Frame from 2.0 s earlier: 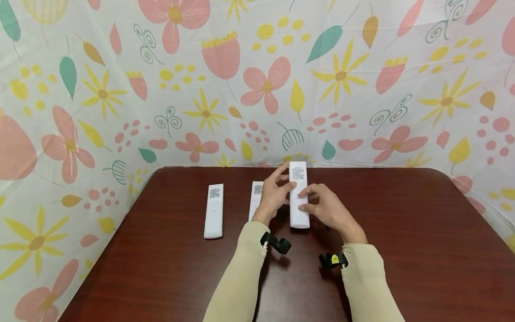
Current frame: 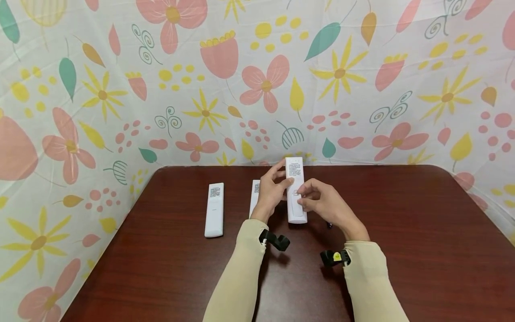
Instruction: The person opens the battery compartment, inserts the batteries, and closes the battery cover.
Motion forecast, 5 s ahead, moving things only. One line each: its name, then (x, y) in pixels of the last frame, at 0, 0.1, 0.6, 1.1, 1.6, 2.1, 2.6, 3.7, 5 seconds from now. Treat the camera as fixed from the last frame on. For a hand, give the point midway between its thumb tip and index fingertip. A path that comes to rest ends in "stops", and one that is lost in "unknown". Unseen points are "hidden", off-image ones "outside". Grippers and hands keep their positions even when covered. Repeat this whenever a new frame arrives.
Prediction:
white battery cover: (297, 206) (297, 205) (302, 201) (313, 198) (314, 205) (314, 212) (315, 213) (316, 217) (316, 220)
right hand: (307, 198) (308, 198) (311, 193) (321, 190) (322, 197) (322, 205) (322, 208) (328, 206) (339, 219)

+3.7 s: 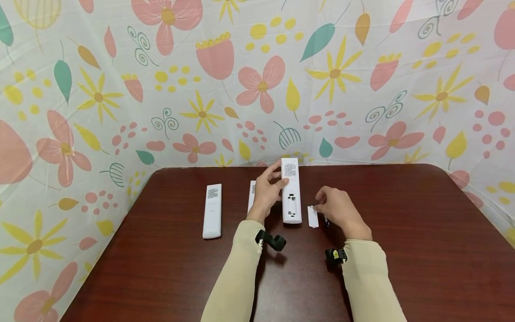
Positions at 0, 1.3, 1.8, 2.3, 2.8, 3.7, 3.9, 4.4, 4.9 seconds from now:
small blue and white battery: (327, 222) (328, 224) (326, 222) (316, 203) (306, 200) (294, 204) stops
right hand: (325, 205) (336, 218) (334, 215) (323, 201) (312, 192) (303, 202) (303, 203) (301, 209) (305, 197)

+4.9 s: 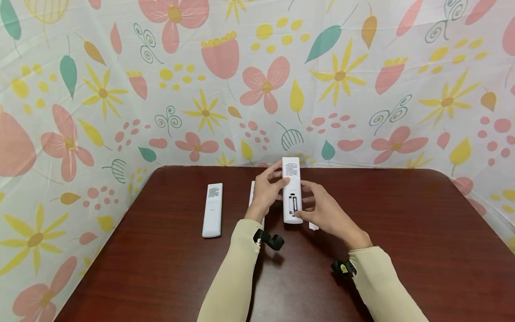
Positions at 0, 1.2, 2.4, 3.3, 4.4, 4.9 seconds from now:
small blue and white battery: (342, 223) (342, 223) (342, 223) (343, 223) (342, 216) (333, 205)
right hand: (306, 198) (308, 193) (322, 197) (350, 216) (347, 208) (340, 200)

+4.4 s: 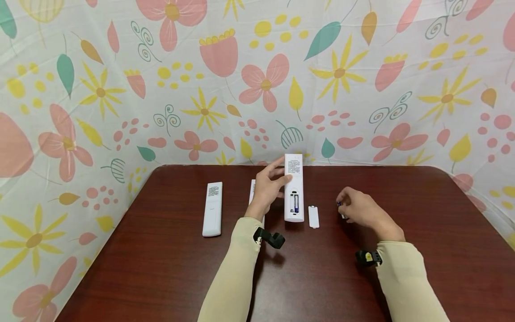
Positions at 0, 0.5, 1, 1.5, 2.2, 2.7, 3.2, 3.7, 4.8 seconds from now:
small blue and white battery: (342, 214) (334, 204) (323, 198) (311, 198) (295, 201) stops
right hand: (347, 206) (340, 198) (331, 191) (319, 192) (306, 195) (303, 197) (314, 179) stops

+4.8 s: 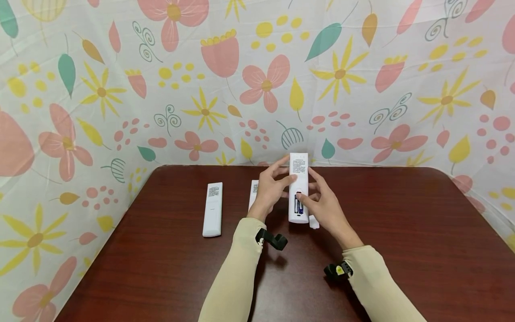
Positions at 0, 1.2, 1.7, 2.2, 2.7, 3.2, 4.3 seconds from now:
white battery cover: (314, 222) (314, 222) (314, 217) (314, 218) (315, 216) (315, 210) (299, 201)
right hand: (311, 181) (320, 183) (318, 206) (319, 216) (320, 212) (320, 203) (308, 192)

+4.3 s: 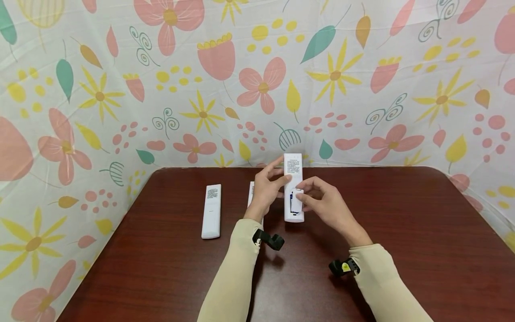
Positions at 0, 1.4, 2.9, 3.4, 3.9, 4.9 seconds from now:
white remote control: (294, 186) (294, 187) (297, 189) (297, 190) (301, 194) (308, 204)
white battery cover: (296, 201) (295, 204) (296, 206) (297, 207) (301, 212) (306, 219)
left hand: (296, 166) (297, 165) (301, 167) (302, 167) (305, 172) (313, 186)
right hand: (305, 193) (311, 182) (312, 181) (312, 181) (314, 185) (318, 198)

